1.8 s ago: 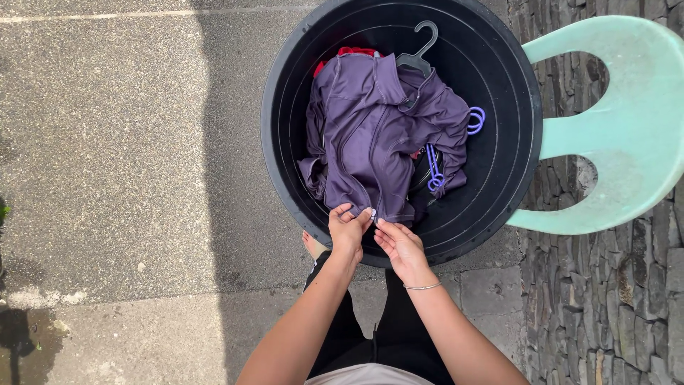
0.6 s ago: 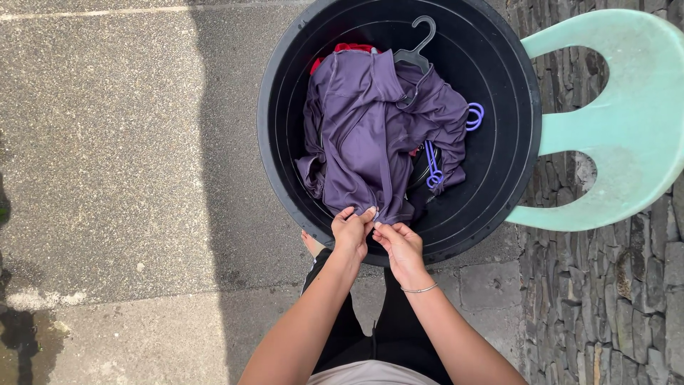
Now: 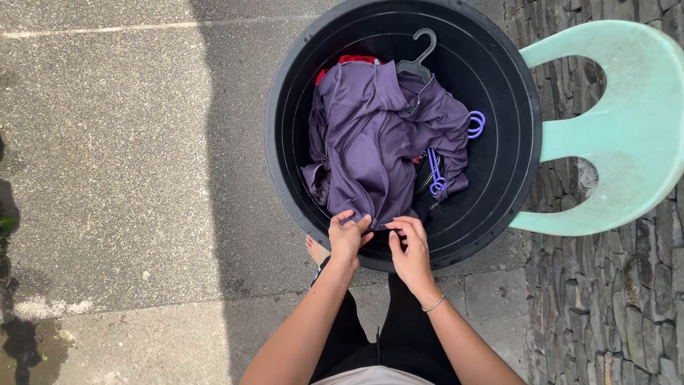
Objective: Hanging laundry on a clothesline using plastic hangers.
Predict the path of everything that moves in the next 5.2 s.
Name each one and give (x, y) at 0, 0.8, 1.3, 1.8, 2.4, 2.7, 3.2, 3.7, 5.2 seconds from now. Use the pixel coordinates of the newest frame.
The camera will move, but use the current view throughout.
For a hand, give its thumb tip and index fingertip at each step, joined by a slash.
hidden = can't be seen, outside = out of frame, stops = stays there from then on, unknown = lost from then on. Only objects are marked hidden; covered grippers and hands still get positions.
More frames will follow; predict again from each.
purple zip-up jacket: (376, 144) (378, 146) (386, 138) (385, 144) (388, 140) (386, 141) (387, 139) (385, 132) (383, 158)
left hand: (367, 217)/(351, 212) (373, 232)/(348, 208) (378, 223)/(356, 211) (376, 224)/(354, 218) (379, 219)/(350, 208) (379, 221)/(377, 221) (374, 213)/(374, 210) (373, 215)/(376, 214) (369, 276)/(350, 269)
right hand: (391, 238)/(390, 230) (377, 225)/(378, 226) (377, 220)/(377, 222) (377, 216)/(379, 218) (375, 210)/(374, 219) (378, 211)/(376, 218) (378, 207)/(374, 215) (382, 209)/(384, 211) (421, 88)/(418, 87)

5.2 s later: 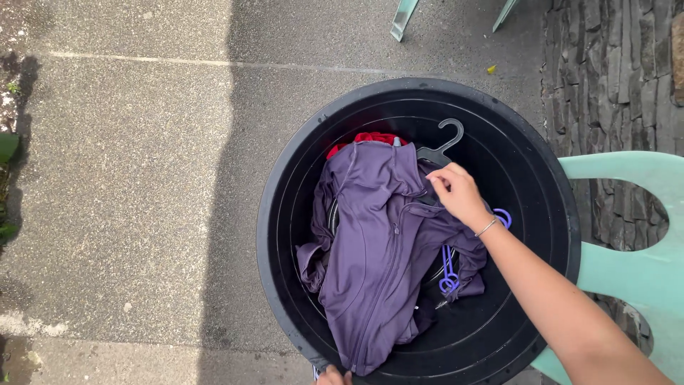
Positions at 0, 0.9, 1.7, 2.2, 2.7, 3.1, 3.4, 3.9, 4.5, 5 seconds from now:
purple zip-up jacket: (383, 241) (373, 225) (375, 217) (383, 223) (376, 219) (379, 248) hidden hidden hidden hidden
black plastic hanger: (435, 155) (435, 155) (435, 155) (435, 155) (411, 138) (453, 45) hidden hidden hidden hidden
left hand: (350, 368)/(331, 354) (394, 244)/(378, 233) (381, 228)/(381, 225) (385, 251)/(381, 243) (362, 194)/(342, 152) (185, 214)/(146, 138) unknown
right hand: (431, 180)/(429, 177) (395, 234)/(388, 229) (398, 213)/(398, 213) (424, 180)/(427, 180) (428, 163)/(448, 154) (521, 137)/(643, 78) unknown

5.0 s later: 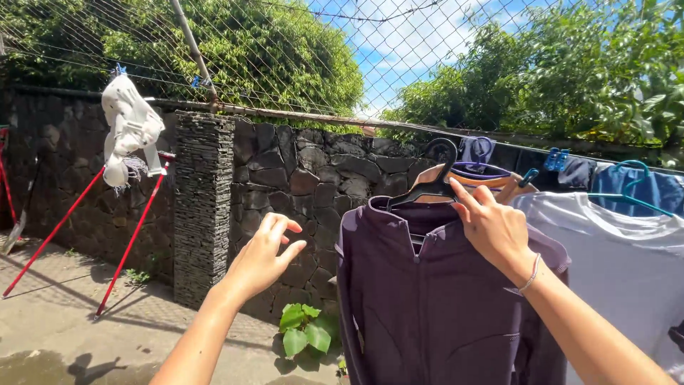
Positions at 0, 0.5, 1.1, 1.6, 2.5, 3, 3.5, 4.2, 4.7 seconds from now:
purple zip-up jacket: (433, 310) (353, 226) (302, 211) (306, 238) (308, 216) (286, 248) hidden hidden hidden
black plastic hanger: (435, 188) (383, 120) (303, 128) (322, 144) (317, 133) hidden hidden hidden hidden
left hand: (305, 247)/(296, 233) (288, 162)/(287, 154) (322, 154)/(326, 133) (350, 165)/(348, 160) (348, 154)/(347, 149) (348, 344)/(365, 334) outside unknown
right hand: (454, 207)/(449, 179) (386, 129)/(389, 113) (352, 135)/(355, 132) (399, 176)/(403, 176) (404, 237)/(403, 226) outside unknown

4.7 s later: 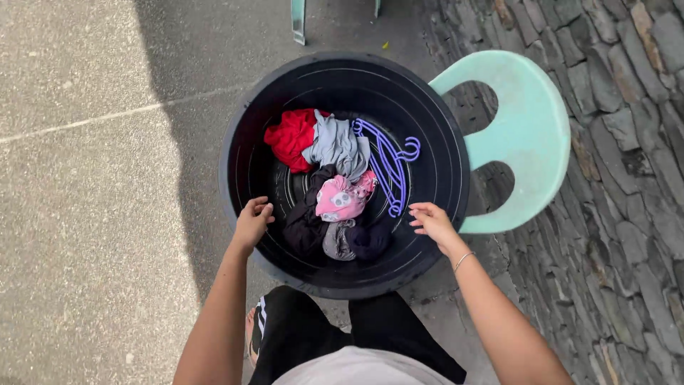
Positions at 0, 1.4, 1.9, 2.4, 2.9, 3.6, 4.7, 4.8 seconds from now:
black T-shirt: (306, 221) (270, 183) (244, 196) (306, 164) (349, 114) outside (426, 2) outside
purple plastic hanger: (387, 163) (375, 159) (385, 150) (316, 88) outside outside outside outside
left hand: (271, 205)/(267, 198) (259, 192)/(257, 184) (209, 213)/(226, 182) (306, 148)/(269, 167) (315, 129)/(272, 131) (493, 260)/(490, 198) outside unknown
right hand: (416, 206)/(412, 201) (385, 185)/(391, 181) (385, 175)/(381, 172) (346, 159)/(342, 128) outside outside outside outside

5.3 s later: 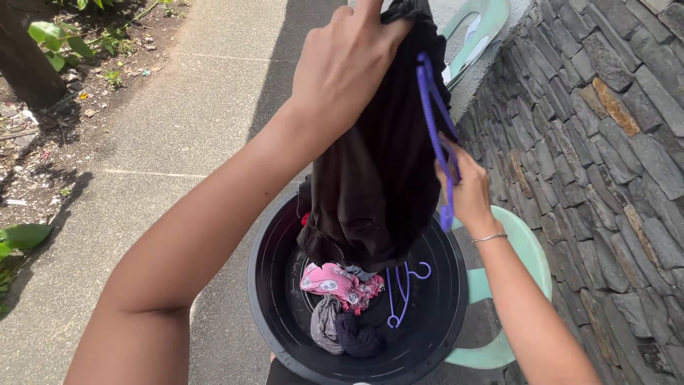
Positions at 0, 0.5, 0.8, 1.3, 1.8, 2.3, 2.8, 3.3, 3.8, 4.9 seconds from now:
black T-shirt: (379, 160) (371, 133) (361, 235) (358, 285) (354, 301) (352, 297) (345, 289) (309, 267) (272, 285) outside
purple plastic hanger: (436, 134) (569, 86) (495, 176) (402, 287) (425, 276) (420, 255) (375, 238) (380, 218) (352, 208) outside
left hand: (379, 44)/(399, 21) (248, 29)/(245, 30) (266, 255)/(271, 264) (334, 281)/(333, 268) (359, 233)/(366, 227) (344, 246)/(348, 241) (341, 240)/(341, 236) (319, 208)/(309, 196) (238, 215)/(213, 188) outside
right hand: (438, 162)/(443, 136) (513, 99)/(541, 68) (484, 249)/(455, 221) (411, 294)/(416, 309) (439, 279)/(428, 284) (441, 258)/(437, 260) (390, 237)/(391, 239) (424, 187)/(389, 202) (278, 221)/(264, 211) (69, 260)/(43, 273)

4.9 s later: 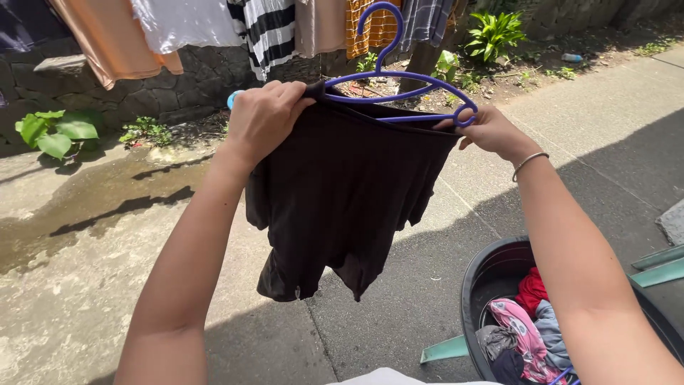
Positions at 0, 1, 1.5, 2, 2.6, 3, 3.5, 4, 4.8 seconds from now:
black T-shirt: (342, 192) (372, 234) (355, 263) (343, 251) (336, 238) (324, 243) (318, 241) (319, 228) (325, 167)
purple plastic hanger: (376, 91) (425, 132) (422, 199) (401, 190) (391, 194) (376, 179) (349, 189) (343, 164) (323, 53)
left hand: (310, 99)/(299, 91) (362, 168)/(360, 118) (342, 202)/(383, 187) (330, 195)/(357, 177) (339, 200)/(361, 180) (319, 180)/(337, 159) (297, 198)/(310, 176) (299, 186)/(304, 156) (248, 79)/(249, 79)
right hand: (451, 131)/(438, 128) (481, 141)/(476, 145) (460, 208)/(455, 207) (467, 206)/(456, 198) (457, 214)/(447, 213) (446, 199)/(446, 195) (423, 212)/(413, 212) (404, 175)/(392, 173) (399, 42)/(413, 40)

